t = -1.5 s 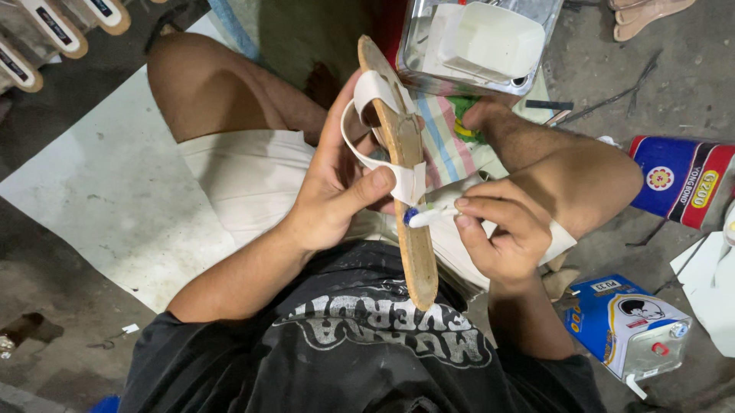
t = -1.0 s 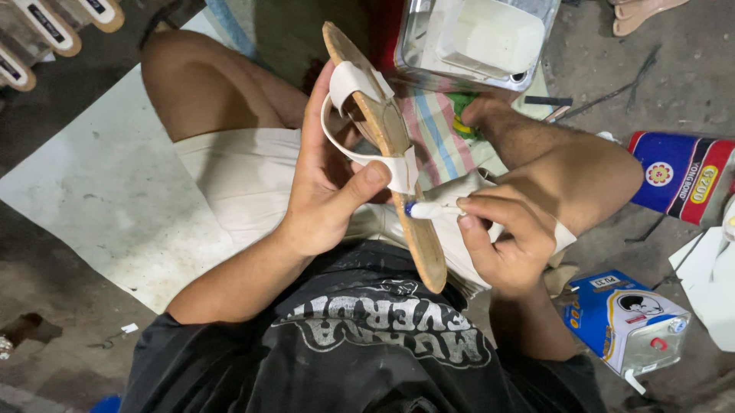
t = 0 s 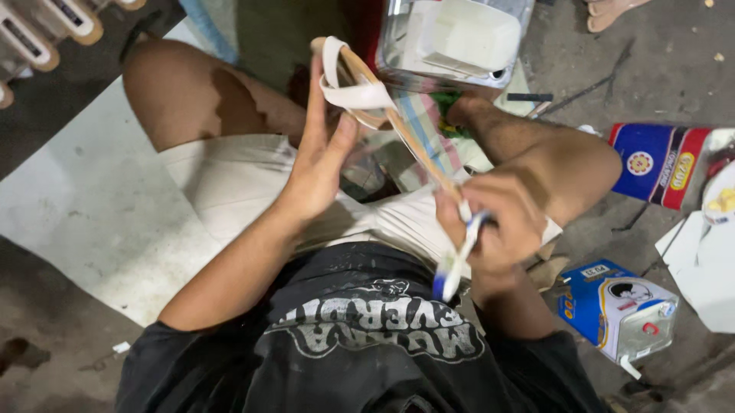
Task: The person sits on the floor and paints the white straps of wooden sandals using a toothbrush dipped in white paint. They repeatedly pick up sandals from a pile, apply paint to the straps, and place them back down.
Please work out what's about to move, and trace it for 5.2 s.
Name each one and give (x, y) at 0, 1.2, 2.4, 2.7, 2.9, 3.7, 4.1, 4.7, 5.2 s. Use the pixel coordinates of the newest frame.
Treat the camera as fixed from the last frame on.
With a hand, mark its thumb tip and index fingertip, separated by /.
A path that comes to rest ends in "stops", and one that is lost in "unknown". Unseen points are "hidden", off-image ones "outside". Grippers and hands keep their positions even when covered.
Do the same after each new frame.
white and blue toothbrush: (462, 255) (523, 106) (426, 206) (430, 192) (467, 153) (462, 152) (448, 178) (439, 194) (426, 208)
tan sandal with white straps: (393, 120) (357, 149) (387, 147) (397, 147) (408, 142) (409, 180) (416, 172) (408, 152) (409, 139)
left hand: (365, 123)/(314, 52) (384, 160)/(347, 130) (392, 159)/(374, 129) (395, 173)/(382, 120) (399, 192)/(399, 120) (387, 199)/(413, 137) (382, 191)/(407, 126) (374, 167)/(382, 98) (371, 158)/(371, 92)
right hand: (441, 197)/(469, 189) (532, 112)/(536, 98) (432, 211)/(436, 200) (439, 197)/(445, 186) (472, 160)/(480, 147) (470, 161)/(480, 151) (460, 179)/(469, 170) (450, 197)/(454, 186) (434, 206)/(440, 197)

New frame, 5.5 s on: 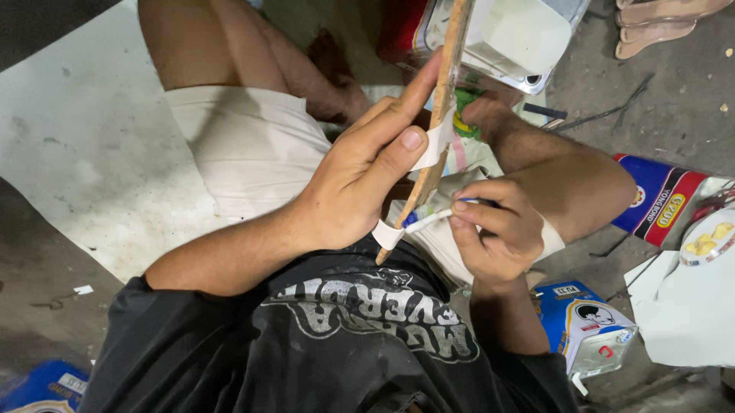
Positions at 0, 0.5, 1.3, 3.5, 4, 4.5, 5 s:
white and blue toothbrush: (441, 215) (445, 214) (521, 117) (703, 148) (708, 131) (636, 83) (520, 105)
tan sandal with white straps: (436, 132) (441, 131) (353, 96) outside outside outside hidden
tan sandal with white straps: hidden hidden hidden hidden outside outside (359, 238)
left hand: (418, 142)/(424, 71) (414, 137)/(423, 65) (394, 116)/(398, 63) unknown
right hand: (453, 208)/(462, 205) (458, 209)/(466, 202) (493, 138)/(472, 115) (617, 146)/(652, 147) (625, 133)/(654, 133) (614, 105)/(623, 95) (529, 111)/(530, 91)

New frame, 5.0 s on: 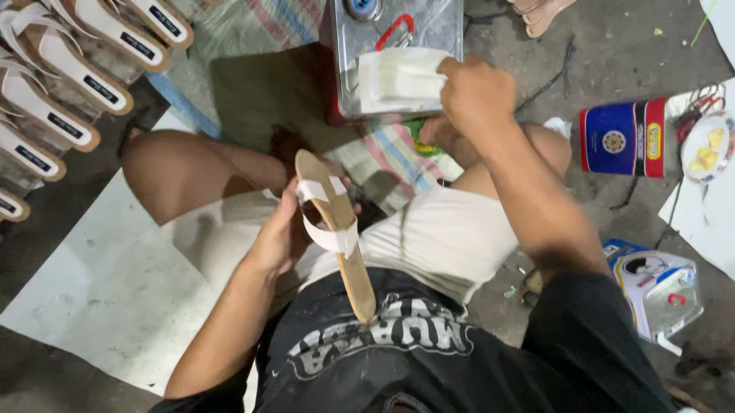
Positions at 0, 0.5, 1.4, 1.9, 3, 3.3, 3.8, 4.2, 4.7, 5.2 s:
white and blue toothbrush: (434, 76) (469, 119) (412, 188) (414, 204) (416, 200) (417, 199) (424, 207) (430, 173) (463, 109) (453, 73)
tan sandal with white straps: (338, 235) (332, 165) (359, 168) (379, 192) (369, 219) (373, 226) (372, 220) (380, 229) (363, 234) (359, 219)
left hand: (290, 198)/(326, 167) (352, 203)/(310, 151) (383, 210)/(361, 196) (391, 240)/(363, 180) (352, 228)/(363, 155) (346, 213)/(362, 148) (341, 204)/(358, 141) (346, 210)/(368, 151) (326, 166)/(385, 173) (328, 189)/(351, 159)
right hand: (443, 76)/(437, 61) (478, 130)/(474, 115) (418, 199)/(421, 187) (418, 208)/(423, 195) (421, 198)/(427, 189) (421, 196)/(428, 187) (441, 206)/(438, 196) (438, 181)/(439, 168) (449, 114)/(450, 103) (458, 80)/(462, 73)

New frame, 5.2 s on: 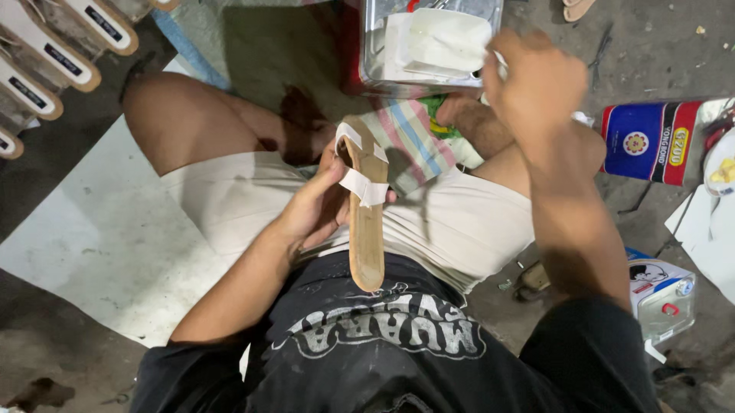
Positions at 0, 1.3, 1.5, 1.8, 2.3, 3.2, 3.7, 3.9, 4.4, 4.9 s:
white and blue toothbrush: (485, 54) (422, 214) (428, 198) (428, 205) (425, 211) (534, 141) (459, 51) (501, 88) (401, 190) (403, 212)
tan sandal with white straps: (365, 201) (379, 183) (377, 178) (365, 161) (361, 158) (398, 126) (354, 142) (345, 152) (365, 174) (359, 160)
left hand: (337, 164)/(363, 135) (361, 189)/(333, 110) (365, 185)/(324, 104) (362, 183)/(305, 106) (353, 174)/(299, 97) (392, 160)/(382, 106) (375, 170)/(332, 116) (366, 163)/(326, 132) (380, 187)/(350, 178) (374, 164)/(348, 151)
right hand: (489, 63)/(494, 55) (436, 207)/(443, 198) (440, 202)/(446, 193) (439, 209)/(444, 199) (432, 211)/(440, 201) (474, 142)/(489, 133) (465, 47)/(465, 38) (493, 86)/(500, 76) (414, 203)/(414, 189) (411, 217)/(412, 206)

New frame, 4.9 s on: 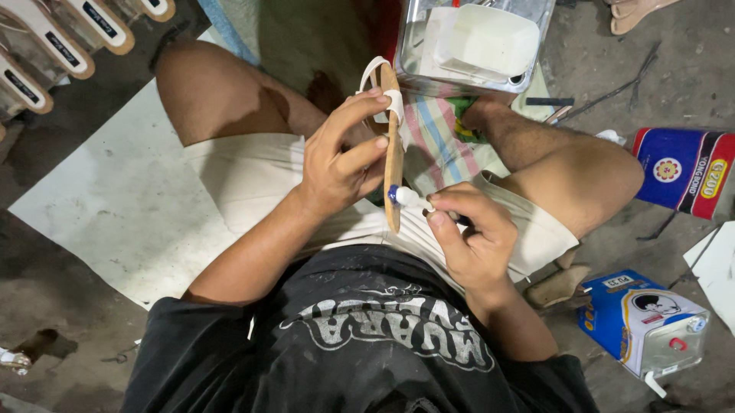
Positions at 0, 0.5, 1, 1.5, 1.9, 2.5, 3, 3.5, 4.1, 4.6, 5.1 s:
white and blue toothbrush: (427, 205) (431, 211) (498, 121) (487, 159) (467, 186) (449, 208) (458, 197) (459, 183) (451, 196) (438, 210) (439, 219)
tan sandal with white straps: (392, 147) (396, 149) (430, 182) (430, 193) (430, 182) (422, 159) (413, 150) (407, 145) (413, 138) stops
left hand: (404, 153)/(384, 135) (405, 158)/(379, 122) (409, 215)/(432, 151) (409, 222)/(435, 154) (406, 215)/(430, 146) (404, 192)/(414, 118) (396, 165)/(400, 101) (382, 163)/(407, 168) (397, 174)/(417, 189) (396, 166)/(412, 179) (395, 167)/(415, 178)
right hand: (435, 212)/(438, 201) (437, 216)/(443, 204) (498, 143)/(511, 127) (491, 165)/(501, 154) (475, 187)/(486, 178) (457, 201)/(469, 195) (474, 198)/(481, 187) (474, 187)/(482, 180) (463, 196)/(473, 190) (448, 207)/(457, 199) (452, 212)/(460, 203)

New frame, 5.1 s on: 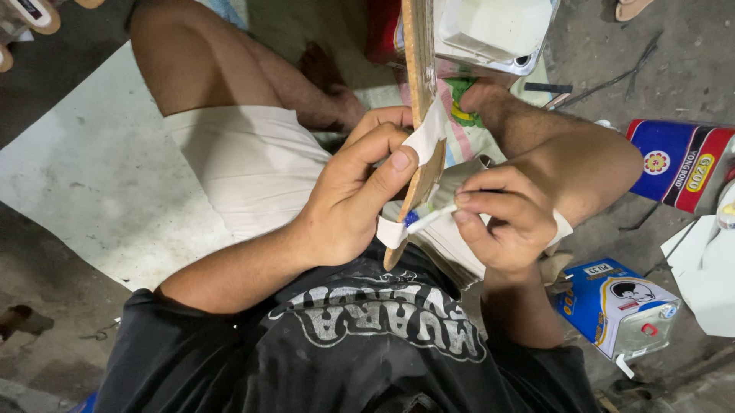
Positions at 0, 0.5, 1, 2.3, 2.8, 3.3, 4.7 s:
white and blue toothbrush: (442, 212) (455, 150) (550, 83) (685, 65) (725, 78) outside (504, 251)
tan sandal with white straps: (423, 128) (405, 124) (417, 164) hidden hidden outside hidden
tan sandal with white straps: hidden hidden hidden outside outside outside (414, 254)
left hand: (404, 158)/(422, 169) (378, 137)/(404, 147) (433, 197)/(404, 106) unknown
right hand: (456, 205)/(465, 197) (458, 165)/(464, 154) (515, 142)/(492, 87) (610, 81)/(630, 81) (643, 98)/(662, 89) (657, 101)/(668, 99) (469, 256)/(478, 256)

